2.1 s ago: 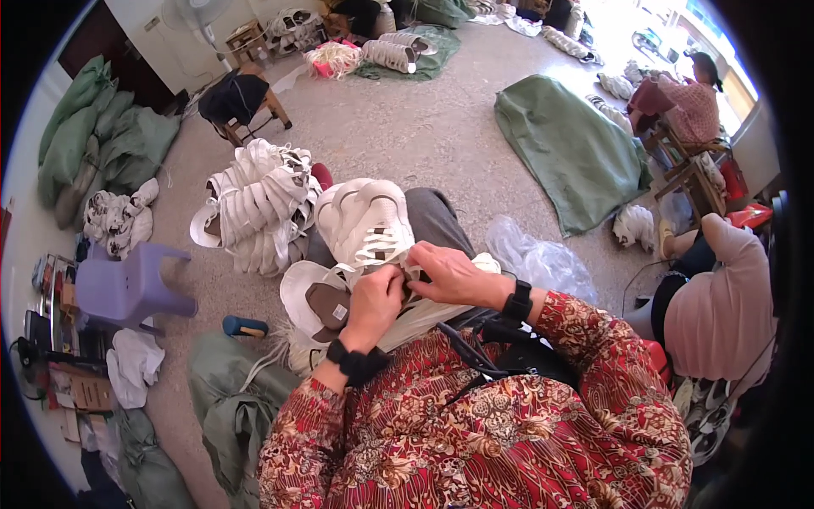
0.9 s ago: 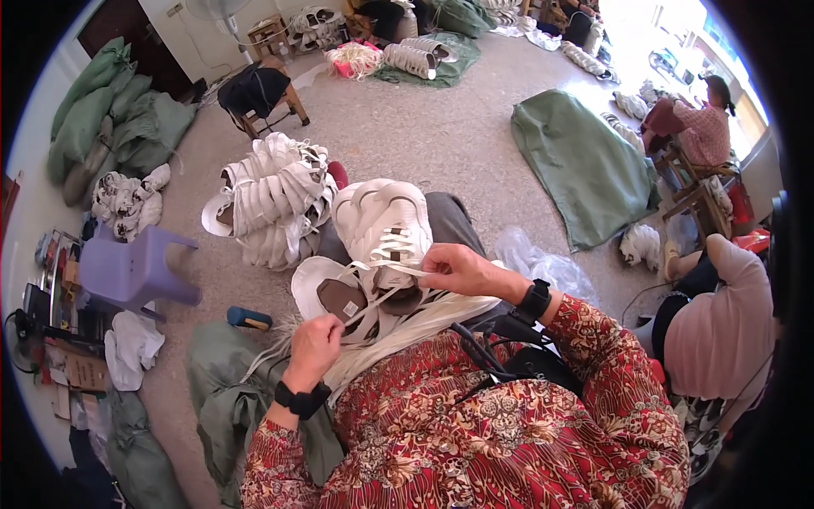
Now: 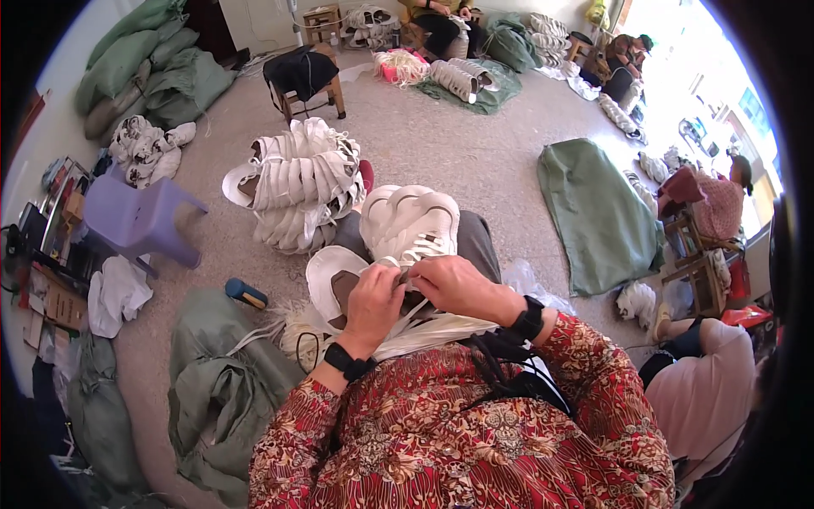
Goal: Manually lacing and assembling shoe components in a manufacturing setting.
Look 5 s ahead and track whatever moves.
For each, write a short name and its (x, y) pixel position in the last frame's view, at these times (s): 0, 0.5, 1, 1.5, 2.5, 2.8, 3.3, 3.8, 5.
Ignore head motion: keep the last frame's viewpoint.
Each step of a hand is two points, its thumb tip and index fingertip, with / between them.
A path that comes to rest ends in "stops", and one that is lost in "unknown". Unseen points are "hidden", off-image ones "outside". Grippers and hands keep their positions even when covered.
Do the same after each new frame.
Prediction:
white shoe upper: (422, 247) (421, 244) (421, 243) (421, 246) (439, 247) (440, 247) (439, 249) (437, 248) (428, 249)
white shoelace: (420, 252) (415, 253) (418, 254) (422, 265) (428, 269) (424, 266) (427, 275) (427, 271) (423, 262)
left hand: (404, 286)/(396, 266) (401, 278)/(394, 262) (397, 279)/(395, 265) (397, 276)/(394, 268) (394, 264)/(388, 268) (404, 260)/(397, 264) (397, 258)/(398, 253) (394, 266)/(396, 261) (386, 254)/(391, 250)
right hand: (416, 284)/(417, 282) (421, 277)/(421, 274) (420, 277)/(420, 274) (446, 295)/(452, 295) (464, 292)/(465, 295) (447, 318)/(442, 317) (475, 335)/(477, 340) (456, 279)/(450, 275) (450, 283)/(452, 276)

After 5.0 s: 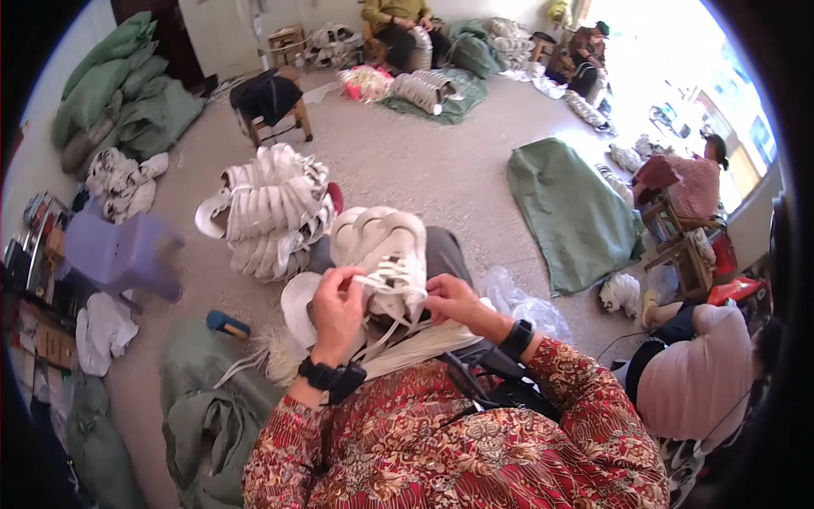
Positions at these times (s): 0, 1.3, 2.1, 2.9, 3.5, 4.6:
white shoe upper: (396, 270) (362, 252) hidden hidden hidden hidden
white shoe upper: (300, 305) (306, 301) (355, 247) (378, 245) (395, 252) (411, 272)
left hand: (355, 279)/(360, 273) (390, 355)/(397, 337) (369, 328)/(364, 304) (370, 309)/(356, 280) (397, 308)/(386, 284) (369, 278)/(359, 265)
right hand: (423, 300)/(425, 293) (344, 314)/(327, 305) (342, 217)/(349, 228) (395, 200)/(389, 209) (407, 221)/(408, 233) (442, 282)/(436, 283)

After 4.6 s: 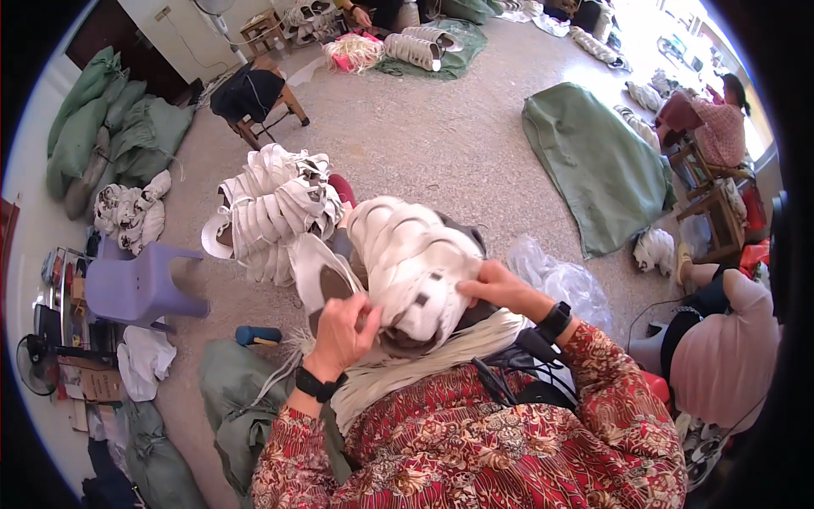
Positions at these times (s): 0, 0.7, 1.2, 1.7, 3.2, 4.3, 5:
white shoe upper: (420, 290) (402, 260) (408, 259) (408, 259) (420, 262) (420, 268) (411, 258)
white shoelace: hidden hidden (413, 335) (420, 330) (455, 301) (441, 286) (426, 311)
left hand: (376, 300)/(362, 288) (376, 301)/(366, 297) (381, 348)/(373, 349) (343, 357)/(335, 363) (432, 294)/(424, 274) (447, 306)/(440, 275) (418, 284)/(417, 285)
right hand: (458, 288)/(452, 286) (445, 241)/(441, 247) (425, 310)/(423, 320) (493, 299)/(491, 318) (458, 278)/(454, 282) (435, 262)/(443, 260) (429, 283)/(442, 278)

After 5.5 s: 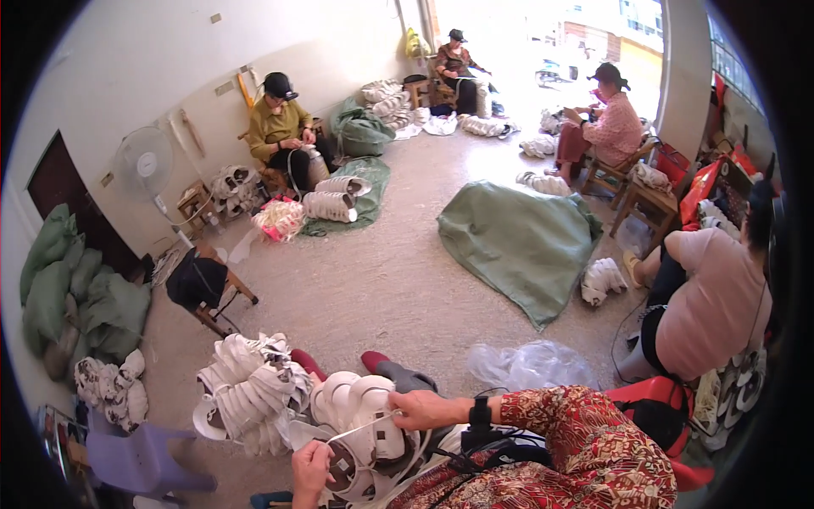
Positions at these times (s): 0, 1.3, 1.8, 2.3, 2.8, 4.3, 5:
white shoelace: (361, 428) (426, 376) (437, 364) (406, 413) (408, 420) (400, 418) (410, 421)
left hand: (329, 446)/(335, 457) (402, 475)/(410, 474) (412, 445)/(422, 438) (406, 442)/(410, 439) (402, 436)/(404, 433) (365, 410)/(363, 396) (386, 425)/(390, 405)
right hand: (396, 418)/(396, 406) (459, 317)/(437, 317) (473, 295)/(453, 290) (423, 430)/(426, 434) (425, 418)/(426, 417) (394, 408)/(395, 411) (401, 412)/(402, 414)

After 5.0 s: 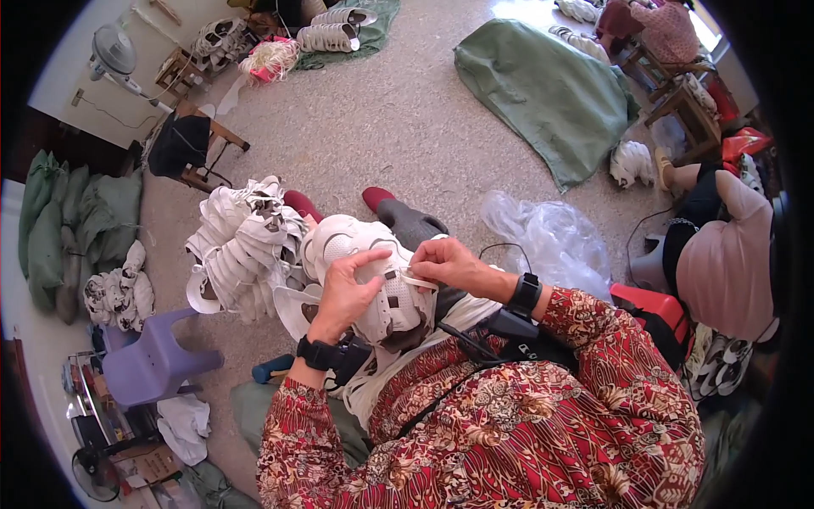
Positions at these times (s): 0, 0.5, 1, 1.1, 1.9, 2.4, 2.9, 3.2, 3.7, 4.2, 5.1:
white shoelace: (417, 281) (416, 283) (409, 281) (408, 281) (391, 264) (377, 261) (363, 267) (341, 269) (341, 274) (400, 228) (414, 256)
left hand: (388, 287)/(394, 261) (393, 283)/(393, 253) (395, 278)/(394, 249) (394, 278)/(395, 250) (379, 261)/(377, 241) (360, 248)/(356, 231) (347, 310)/(348, 303) (377, 322)/(378, 313) (295, 350)/(298, 342) (338, 293)/(344, 288) (368, 267)/(372, 265)
right hand: (407, 269)/(408, 272) (409, 274)/(411, 278) (409, 276)/(412, 278) (410, 274)/(410, 275) (402, 274)/(406, 273) (396, 280)/(392, 269) (367, 267)/(366, 259) (328, 306)/(325, 297) (383, 276)/(377, 264) (461, 128)/(443, 137) (471, 239)/(466, 235)

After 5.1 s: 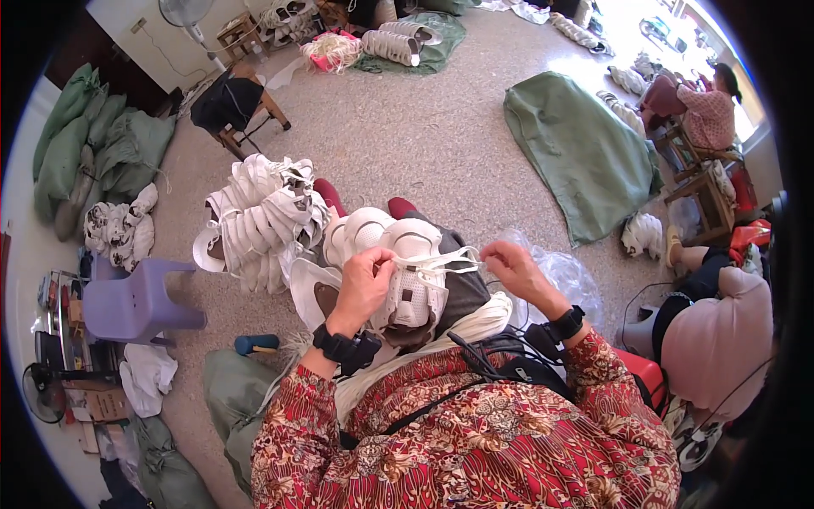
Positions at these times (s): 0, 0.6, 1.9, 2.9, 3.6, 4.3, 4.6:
white shoe upper: (412, 280) (408, 272) (408, 270) (409, 268) (397, 265) stops
white shoelace: (435, 262) (442, 259) (407, 266) (437, 260) (352, 298) (355, 302) (364, 282)
left hand: (391, 260)/(394, 259) (388, 295)/(386, 280) (380, 278)/(377, 271) (411, 297)/(420, 287) (332, 311)/(326, 302) (351, 320)/(348, 312) (375, 306)/(372, 299)
right hand: (489, 260)/(485, 256) (416, 298)/(412, 286) (420, 360)/(430, 353) (484, 215)/(469, 208) (359, 291)/(360, 286) (362, 310)/(360, 302) (384, 286)/(378, 279)

